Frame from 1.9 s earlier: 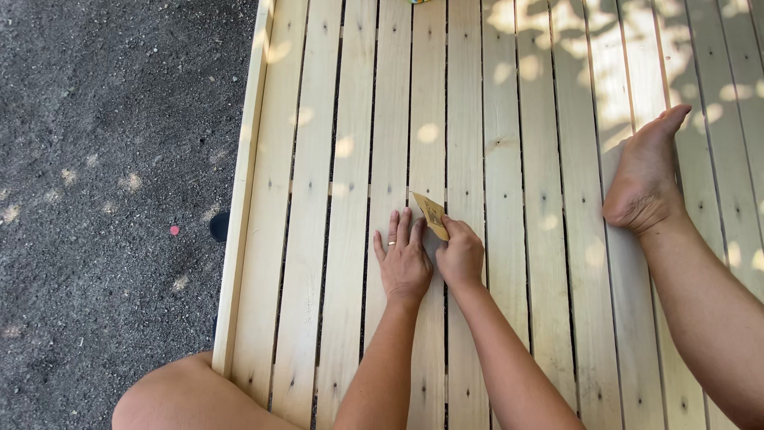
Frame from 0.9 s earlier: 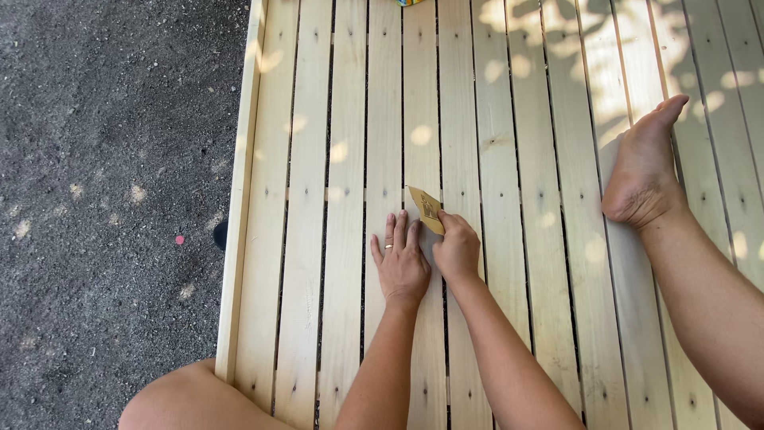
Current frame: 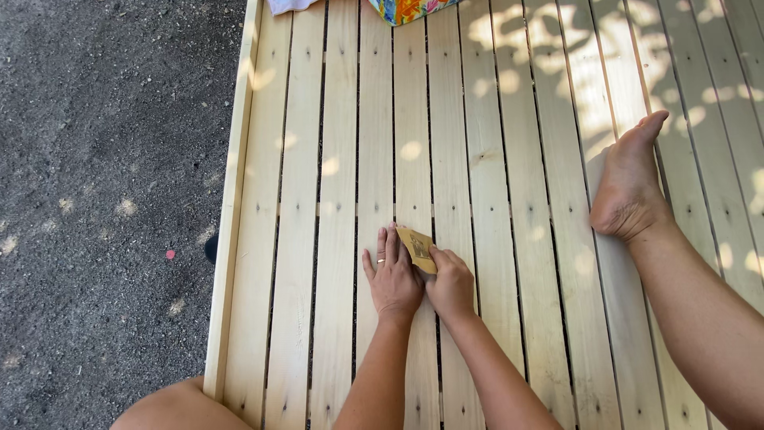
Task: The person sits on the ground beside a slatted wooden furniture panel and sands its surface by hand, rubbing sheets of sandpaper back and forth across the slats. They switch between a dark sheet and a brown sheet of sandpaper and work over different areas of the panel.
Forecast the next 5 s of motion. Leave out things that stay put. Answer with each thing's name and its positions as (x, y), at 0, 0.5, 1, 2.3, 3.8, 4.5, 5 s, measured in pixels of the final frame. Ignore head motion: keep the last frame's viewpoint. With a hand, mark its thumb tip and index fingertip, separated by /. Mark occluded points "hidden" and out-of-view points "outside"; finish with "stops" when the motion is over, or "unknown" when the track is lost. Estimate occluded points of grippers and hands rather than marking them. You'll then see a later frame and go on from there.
sandpaper sheet with dark grit and brown backing: (418, 250) (417, 224) (481, 222) (478, 221) (486, 217) (490, 218) (483, 215)
left hand: (412, 261)/(399, 227) (404, 261)/(400, 225) (413, 249)/(417, 235) (418, 237)/(422, 237) (423, 240)/(427, 238) (422, 238)/(418, 236) (422, 241)/(424, 243)
right hand: (438, 263)/(431, 240) (437, 255)/(431, 235) (472, 231)/(470, 226) (466, 233)/(466, 227) (469, 229)/(467, 229) (475, 231)/(473, 228) (468, 228)/(465, 228)

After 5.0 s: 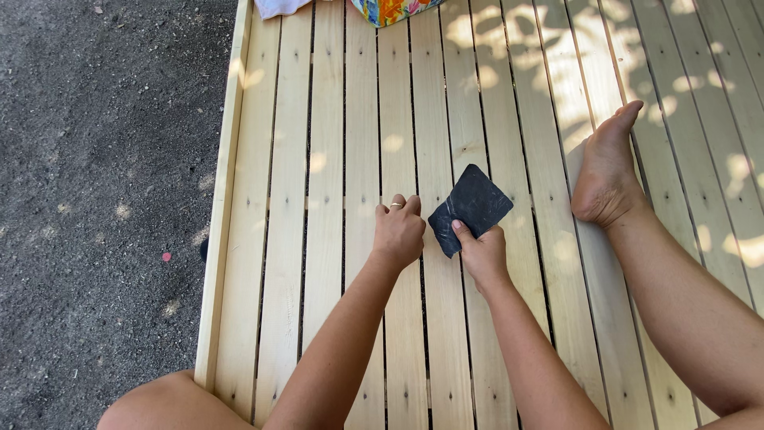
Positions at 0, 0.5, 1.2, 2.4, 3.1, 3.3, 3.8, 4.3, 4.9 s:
sandpaper sheet with dark grit and brown backing: (470, 208) (475, 209) (484, 212) (464, 220) (412, 228) (408, 265) (417, 254) (452, 138) (463, 150)
left hand: (412, 236)/(414, 238) (414, 234)/(415, 235) (415, 241)/(419, 233) (360, 207)/(353, 212) (396, 251)/(381, 223) (391, 252)/(376, 222) (383, 239)/(377, 215) (389, 139)/(399, 133) (400, 154)/(403, 165)
right hand: (455, 221)/(453, 222) (460, 224)/(458, 224) (465, 224)/(463, 224) (449, 232)/(450, 230) (429, 259)/(421, 229) (427, 280)/(421, 247) (425, 269)/(425, 256) (437, 157)/(424, 159) (436, 177)/(429, 170)

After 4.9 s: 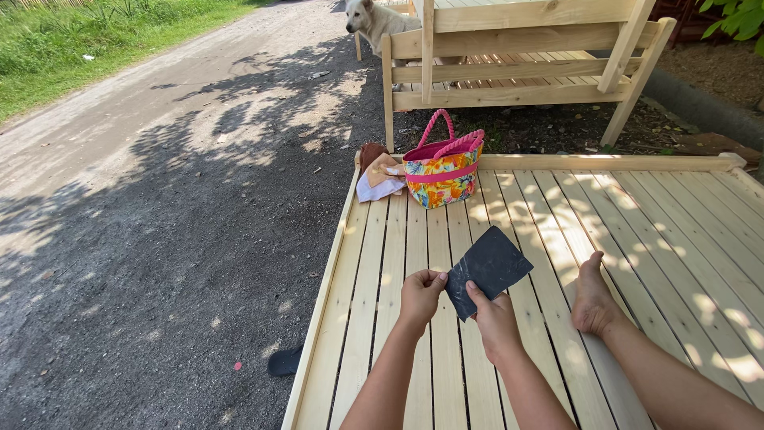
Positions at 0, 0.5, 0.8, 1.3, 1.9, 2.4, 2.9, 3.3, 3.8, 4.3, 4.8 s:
sandpaper sheet with dark grit and brown backing: (486, 271) (504, 334) (446, 412) (457, 320) (492, 354) (502, 364) (470, 394) (492, 410) (457, 414) outside (456, 422)
left hand: (444, 273)/(447, 282) (419, 337)/(412, 333) (401, 366)/(395, 347) (416, 384)/(398, 355) (447, 409)/(430, 371) (436, 413)/(435, 384) (415, 393)/(406, 367) stops
right hand: (469, 284)/(464, 283) (492, 353)/(494, 347) outside/(456, 388) (450, 333)/(456, 351) (491, 371)/(491, 371) (492, 388)/(491, 406) (470, 415)/(467, 414) (488, 428)/outside outside/(467, 407) outside/(475, 424) outside/(473, 419)

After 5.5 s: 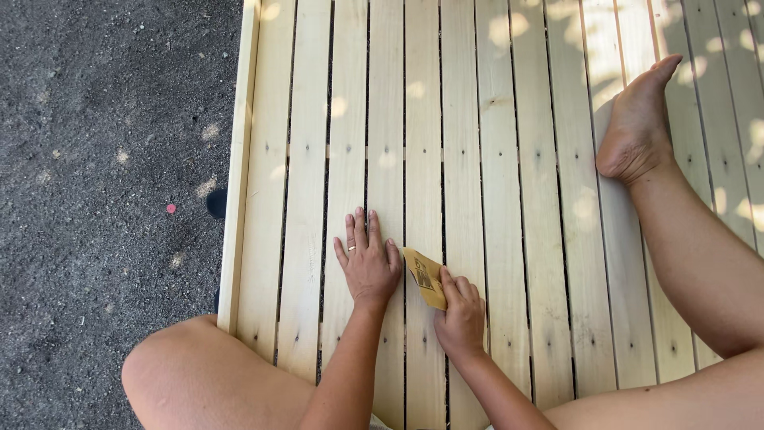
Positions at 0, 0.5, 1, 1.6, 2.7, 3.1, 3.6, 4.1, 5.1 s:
sandpaper sheet with dark grit and brown backing: (424, 277) (421, 273) (420, 260) (425, 264) (409, 309) (408, 210) (406, 161) (403, 151) (403, 115)
left hand: (387, 242)/(369, 211) (387, 241)/(369, 211) (386, 242)/(368, 212) (385, 242)/(367, 212) (355, 232)/(353, 210) (345, 210)/(327, 184) (348, 210)/(327, 184) (362, 179)/(348, 161) (395, 170)/(384, 139)
right hand: (446, 299)/(444, 262) (449, 295)/(444, 263) (446, 296)/(443, 261) (448, 298)/(442, 263) (448, 307)/(441, 272) (394, 235)/(424, 195) (399, 187)/(420, 148) (392, 181)/(419, 137) (397, 150)/(405, 99)

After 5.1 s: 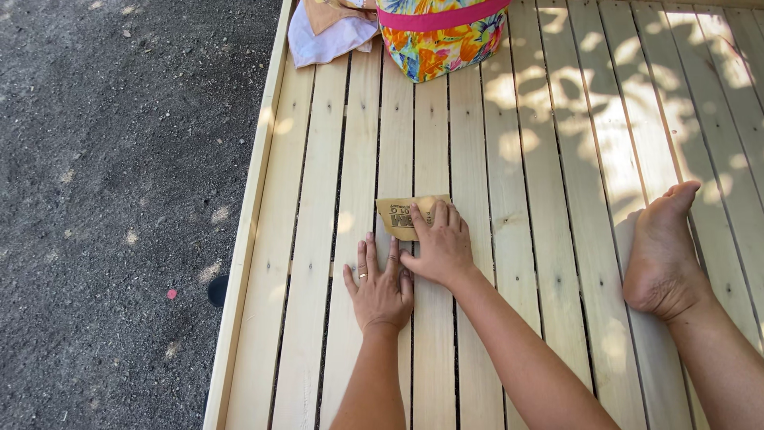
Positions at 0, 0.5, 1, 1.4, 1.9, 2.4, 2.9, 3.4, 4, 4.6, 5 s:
sandpaper sheet with dark grit and brown backing: (412, 216) (501, 196) (458, 254) (416, 276) (425, 252) (415, 298) (419, 274) (421, 284) (427, 273) (423, 277) (426, 268)
right hand: (405, 252)/(414, 201) (486, 222)/(480, 218) (459, 277)/(460, 265) (454, 291)/(450, 265) (452, 290)/(449, 259) (450, 308)/(445, 274) (448, 311)/(451, 276) (447, 303)/(450, 271) (445, 299)/(449, 266) (445, 304)/(449, 272) (445, 294)/(449, 262)

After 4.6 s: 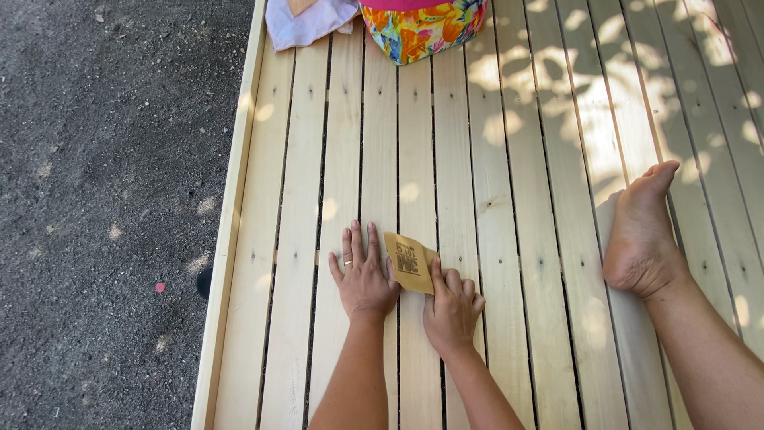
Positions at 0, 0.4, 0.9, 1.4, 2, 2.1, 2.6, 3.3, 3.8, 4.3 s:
sandpaper sheet with dark grit and brown backing: (411, 263) (414, 254) (406, 227) (430, 201) (399, 209) (407, 197) (443, 189) (418, 204) (421, 218) (416, 208)
right hand: (433, 289)/(436, 257) (433, 279)/(437, 247) (426, 259)/(433, 236) (442, 235)/(447, 210) (432, 222)/(434, 206) (432, 217)/(434, 205) (441, 222)/(443, 221) (429, 242)/(432, 218) stops

